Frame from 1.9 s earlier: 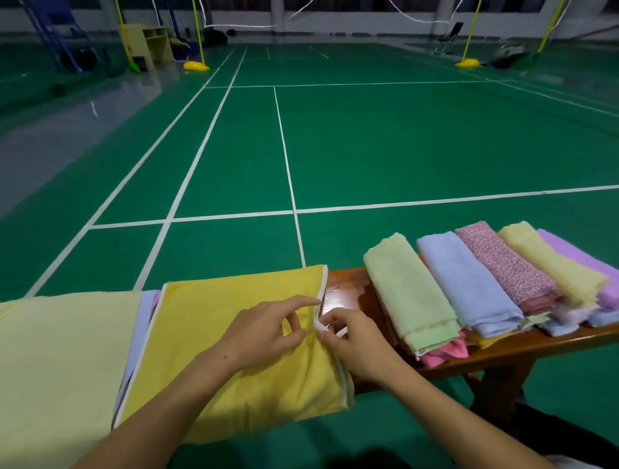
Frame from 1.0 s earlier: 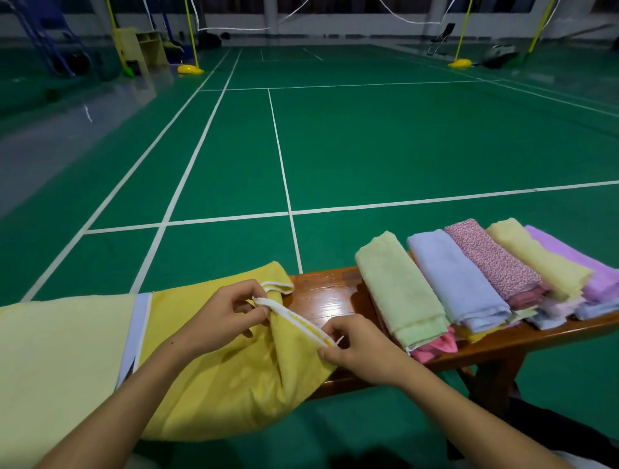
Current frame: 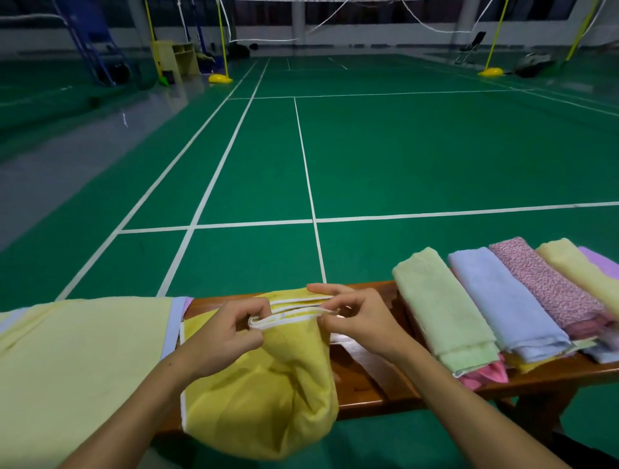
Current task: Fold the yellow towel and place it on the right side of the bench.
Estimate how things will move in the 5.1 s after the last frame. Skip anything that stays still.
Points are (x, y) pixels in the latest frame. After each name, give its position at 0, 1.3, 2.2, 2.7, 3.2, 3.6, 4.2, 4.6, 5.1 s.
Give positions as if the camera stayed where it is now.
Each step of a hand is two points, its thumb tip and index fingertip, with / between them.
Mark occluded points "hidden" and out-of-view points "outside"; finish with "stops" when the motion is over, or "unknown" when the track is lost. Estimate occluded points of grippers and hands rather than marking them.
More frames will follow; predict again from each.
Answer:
bright yellow towel with white trim: (266, 382) (305, 312) (304, 363) (303, 373) (302, 347) (301, 346) (305, 333) (303, 332) (309, 346)
left hand: (265, 335)/(260, 335) (245, 214)/(238, 209) (277, 290)/(261, 258) (275, 373)/(276, 351) (286, 356)/(285, 321) (278, 379)/(277, 357) (277, 384)/(274, 371) (268, 371)/(268, 371) (286, 369)/(286, 333)
right hand: (321, 320)/(317, 316) (376, 195)/(390, 172) (330, 272)/(334, 256) (330, 351)/(329, 334) (312, 360)/(318, 342) (324, 359)/(318, 344) (335, 372)/(332, 352) (337, 365)/(340, 355) (337, 325)/(332, 326)

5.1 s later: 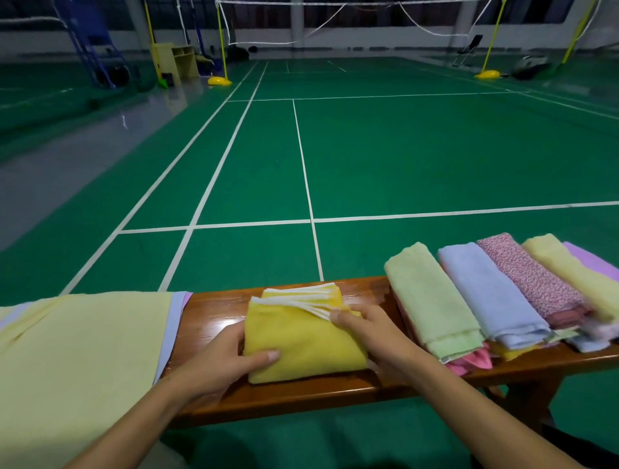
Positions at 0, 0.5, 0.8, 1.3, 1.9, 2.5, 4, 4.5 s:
bright yellow towel with white trim: (303, 336) (299, 334) (298, 332) (300, 337) (299, 334) (304, 333) (288, 353) (292, 352)
left hand: (281, 355)/(281, 323) (264, 307)/(271, 296) (262, 303)/(258, 304) (262, 303)/(249, 308) (285, 332)/(279, 296) (278, 381)/(283, 342) (289, 338)/(294, 317) (275, 326)/(253, 332)
right hand: (329, 315)/(325, 317) (325, 309)/(332, 286) (326, 312)/(331, 280) (328, 301)/(341, 298) (310, 328)/(310, 298) (331, 374)/(326, 335) (297, 339)/(293, 312) (305, 346)/(309, 322)

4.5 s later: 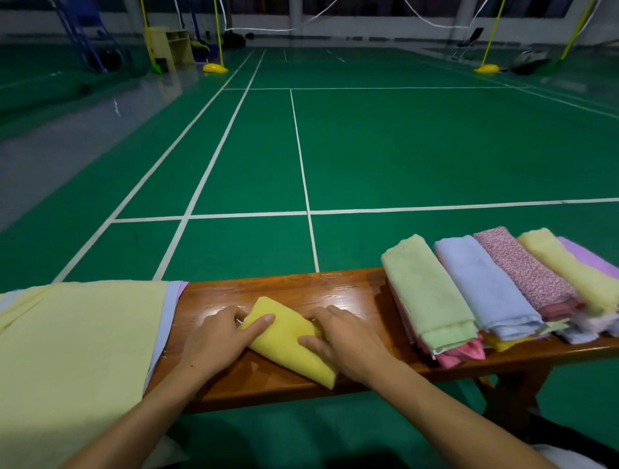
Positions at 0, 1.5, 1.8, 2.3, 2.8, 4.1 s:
bright yellow towel with white trim: (288, 341) (527, 320) outside (595, 265) outside hidden
pale yellow towel: (73, 366) (73, 366) hidden hidden hidden (42, 397)
left hand: (272, 316)/(249, 322) (487, 261)/(460, 259) (606, 228)/(572, 222) (589, 285)/(558, 260) (594, 247)/(588, 237) (73, 362)/(63, 367)
right hand: (301, 336)/(305, 312) (550, 325)/(549, 290) outside (606, 272)/(585, 262) (610, 252)/(601, 236) (136, 348)/(141, 362)

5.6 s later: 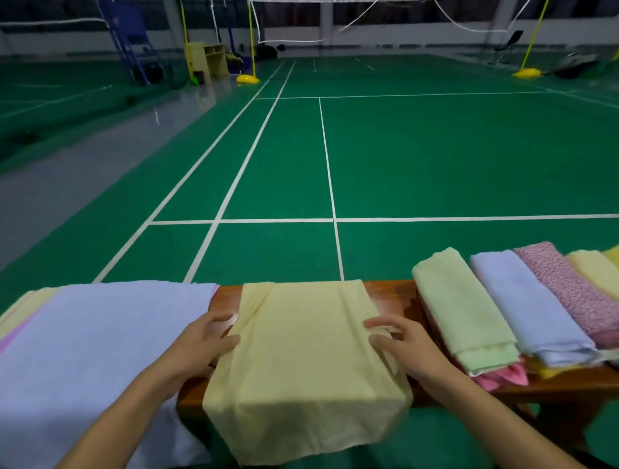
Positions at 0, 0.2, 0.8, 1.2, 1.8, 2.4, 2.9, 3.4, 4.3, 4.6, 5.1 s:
pale yellow towel: (307, 363) (304, 363) (307, 358) (301, 324) (300, 284) (305, 300) (293, 340) (292, 351) (306, 352) (301, 353) (289, 363)
left hand: (240, 334)/(235, 315) (228, 313)/(231, 298) (216, 284)/(219, 265) (189, 227)/(185, 197) (190, 207)/(179, 202) (155, 193)/(168, 206) (216, 260)/(208, 269) (233, 280)/(227, 264) (323, 325)/(317, 298) (333, 324)/(350, 295) (318, 326)/(332, 326)
right hand: (371, 338)/(365, 326) (375, 329)/(370, 318) (399, 275)/(396, 258) (405, 237)/(408, 209) (412, 213)/(421, 197) (430, 190)/(433, 208) (368, 259)/(369, 261) (355, 279)/(354, 263) (378, 331)/(394, 343) (361, 347)/(352, 320) (356, 374)/(366, 372)

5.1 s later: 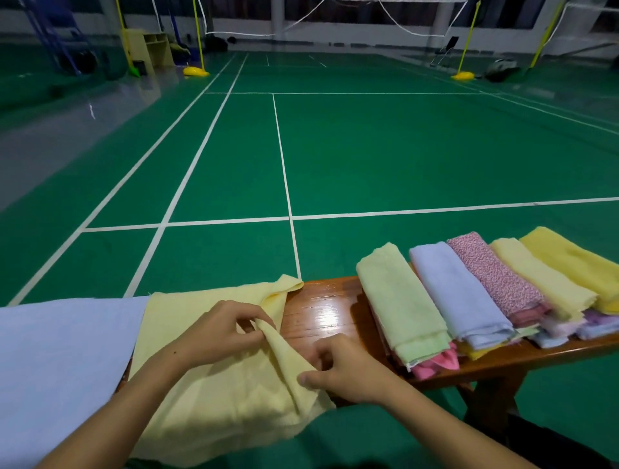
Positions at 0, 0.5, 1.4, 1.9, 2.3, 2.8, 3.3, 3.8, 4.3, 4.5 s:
pale yellow towel: (227, 377) (229, 375) (223, 364) (239, 339) (249, 297) (250, 346) (258, 366) stops
left hand: (260, 334)/(274, 332) (250, 317)/(253, 313) (222, 307)/(209, 314) (220, 258)/(199, 256) (191, 210)/(178, 207) (173, 216)/(164, 218) (222, 278)/(211, 285) (226, 290)/(218, 256) (224, 357)/(225, 332) (231, 356)/(235, 336)
right hand: (299, 379)/(309, 376) (295, 321)/(293, 324) (286, 295)/(280, 288) (294, 251)/(293, 238) (294, 202)/(301, 189) (295, 210)/(303, 189) (288, 265)/(288, 260) (290, 286)/(283, 270) (284, 362)/(284, 348) (288, 358)/(286, 351)

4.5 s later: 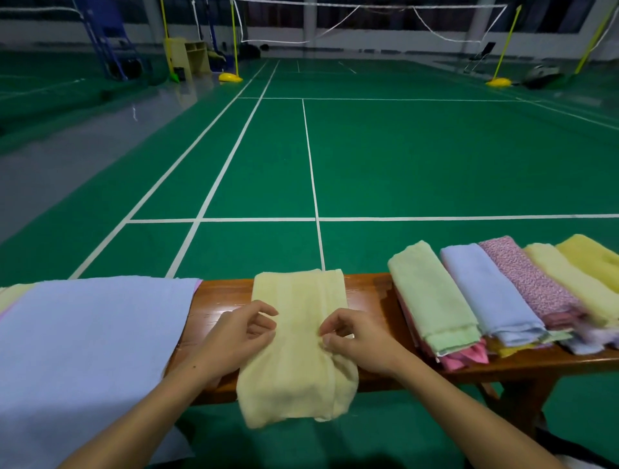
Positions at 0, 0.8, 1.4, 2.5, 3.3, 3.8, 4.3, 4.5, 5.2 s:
pale yellow towel: (298, 346) (309, 331) (308, 310) (311, 327) (307, 325) (306, 323) (307, 322) (306, 322) (299, 319)
left hand: (274, 333)/(277, 315) (287, 372)/(279, 350) (280, 342)/(282, 332) (271, 293)/(268, 293) (289, 300)/(287, 287) (292, 327)/(288, 292) (280, 359)/(282, 328) (276, 363)/(279, 328) (263, 322)/(264, 315)
right hand: (324, 339)/(322, 332) (329, 356)/(327, 347) (330, 346)/(329, 334) (336, 299)/(333, 299) (327, 295)/(332, 279) (325, 317)/(325, 291) (326, 359)/(327, 325) (326, 365)/(326, 323) (335, 321)/(335, 318)

